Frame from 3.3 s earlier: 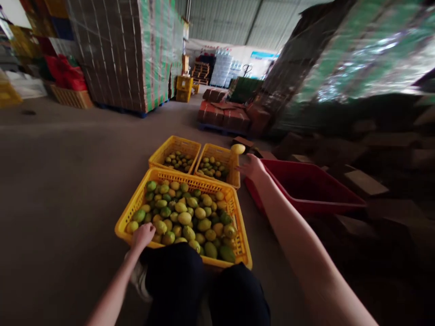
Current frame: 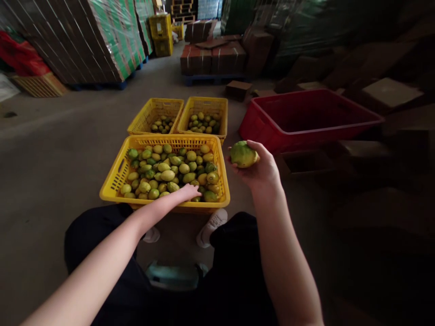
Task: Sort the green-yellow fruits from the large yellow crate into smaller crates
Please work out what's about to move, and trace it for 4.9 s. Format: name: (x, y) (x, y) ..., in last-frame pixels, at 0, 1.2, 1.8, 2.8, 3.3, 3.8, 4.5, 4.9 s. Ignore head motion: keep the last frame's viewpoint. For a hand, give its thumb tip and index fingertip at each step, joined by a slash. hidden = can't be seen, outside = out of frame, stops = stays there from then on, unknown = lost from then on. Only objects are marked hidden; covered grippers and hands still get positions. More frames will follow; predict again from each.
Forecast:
round green lemon: (243, 155) (186, 134) (164, 137) (160, 142) (177, 139) (177, 143) (163, 134) (141, 131)
pointed yellow-green lemon: hidden (144, 139) (145, 142) (149, 142) (144, 141) (143, 143) (150, 143) (135, 150)
right hand: (243, 140)/(238, 145) (189, 114)/(181, 121) (168, 120)/(159, 127) (154, 123)/(159, 129) (178, 121)/(171, 130) (172, 117)/(163, 135) (159, 125)/(164, 121) (121, 162)/(130, 139)

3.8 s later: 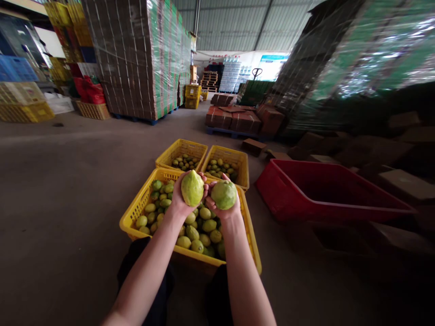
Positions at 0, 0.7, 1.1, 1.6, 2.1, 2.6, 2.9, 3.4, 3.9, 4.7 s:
round green lemon: (224, 195) (211, 183) (188, 174) (172, 177) (182, 182) (184, 186) (184, 184) (188, 180) (187, 180) (179, 179)
pointed yellow-green lemon: (192, 187) (195, 187) (184, 191) (216, 179) (204, 186) (205, 190) (204, 189) (223, 186) (219, 179) (197, 192)
left hand: (191, 171)/(198, 173) (188, 172)/(200, 168) (177, 167)/(186, 167) (165, 170)/(171, 165) (166, 165)/(179, 169) (174, 164)/(188, 174) (178, 175)/(186, 170) (183, 170)/(195, 168) (179, 168)/(191, 165) (166, 160)/(173, 165)
right hand: (222, 170)/(213, 184) (212, 176)/(213, 171) (169, 201)/(180, 179) (203, 181)/(213, 170) (188, 190)/(198, 178) (188, 194)/(195, 183) (206, 174)/(198, 179) (227, 170)/(217, 179) (228, 168)/(217, 174) (185, 202)/(191, 180)

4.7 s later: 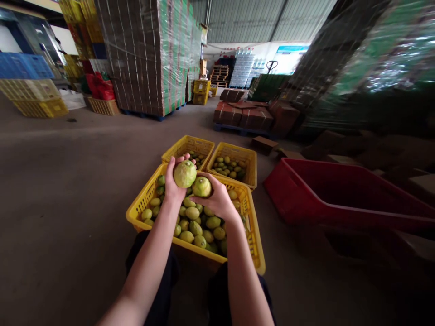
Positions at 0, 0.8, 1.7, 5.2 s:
round green lemon: (184, 174) (194, 179) (203, 189) hidden
pointed yellow-green lemon: (201, 187) hidden (230, 192) hidden
left hand: (171, 155)/(178, 159) (186, 166)/(193, 163) (197, 184)/(200, 179) (151, 230)/(151, 224)

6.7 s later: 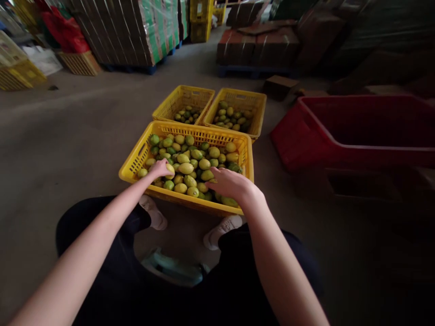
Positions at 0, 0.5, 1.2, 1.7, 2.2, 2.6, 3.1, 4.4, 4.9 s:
large bumpy yellow lemon: (169, 170) (184, 151) (278, 158) (267, 155) (240, 155) (198, 149) (218, 138) (206, 140) (207, 135)
smooth pale yellow lemon: (186, 168) (186, 168) (186, 168) (189, 165) (176, 113) (166, 144) (173, 138) (168, 137) (171, 136)
left hand: (172, 174)/(167, 165) (172, 138)/(193, 156) (190, 167)/(183, 166) (197, 167)/(187, 161) (164, 101)/(181, 103) (160, 124)/(169, 127) (160, 126)/(169, 122) (158, 118)/(163, 121) (160, 123)/(162, 120)
right hand: (205, 184)/(208, 176) (172, 156)/(182, 145) (295, 140)/(284, 143) (284, 136)/(276, 140) (243, 134)/(243, 141) (211, 121)/(198, 134) (230, 108)/(218, 122) (217, 124)/(205, 121) (221, 118)/(203, 120)

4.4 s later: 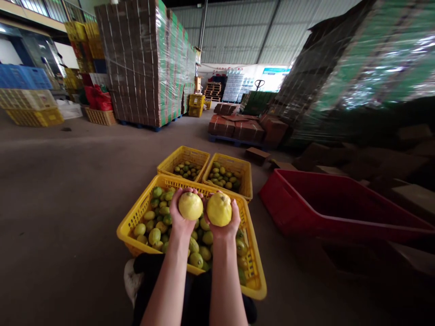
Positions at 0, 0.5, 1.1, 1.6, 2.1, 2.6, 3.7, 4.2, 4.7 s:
large bumpy yellow lemon: (219, 209) (220, 206) (215, 196) (221, 205) (217, 205) (217, 205) (221, 220) (223, 200) (218, 203)
smooth pale yellow lemon: (190, 206) (188, 201) (188, 192) (186, 198) (187, 201) (187, 201) (186, 205) (187, 195) (185, 198)
left hand: (180, 186)/(187, 191) (178, 187)/(182, 186) (178, 188)/(186, 182) (179, 189)/(183, 177) (180, 190)/(182, 180) (180, 190)/(183, 182) (181, 191)/(183, 191) (181, 191)/(187, 181) (178, 189)/(182, 179)
right hand: (229, 198)/(216, 191) (232, 194)/(216, 191) (224, 190)/(218, 190) (233, 196)/(224, 187) (227, 198)/(222, 190) (226, 199)/(223, 190) (233, 207)/(222, 207) (231, 198)/(225, 188) (229, 196)/(221, 187)

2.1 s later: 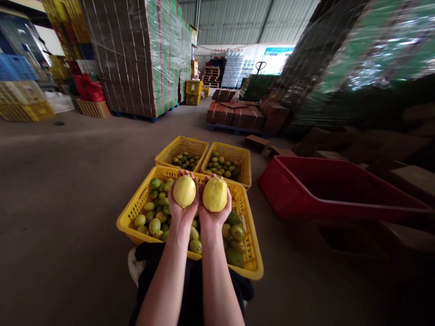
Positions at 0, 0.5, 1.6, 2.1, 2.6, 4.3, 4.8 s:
large bumpy yellow lemon: (215, 194) (215, 195) (219, 209) (222, 189) (216, 192) hidden (236, 176)
left hand: (177, 181)/(179, 170) (177, 181)/(180, 173) (178, 182)/(180, 182) (178, 182)/(184, 171) (175, 179)/(179, 170) unknown
right hand: (225, 187)/(220, 179) (224, 187)/(221, 179) (231, 196)/(220, 196) (229, 186)/(223, 177) (227, 184)/(219, 176) unknown

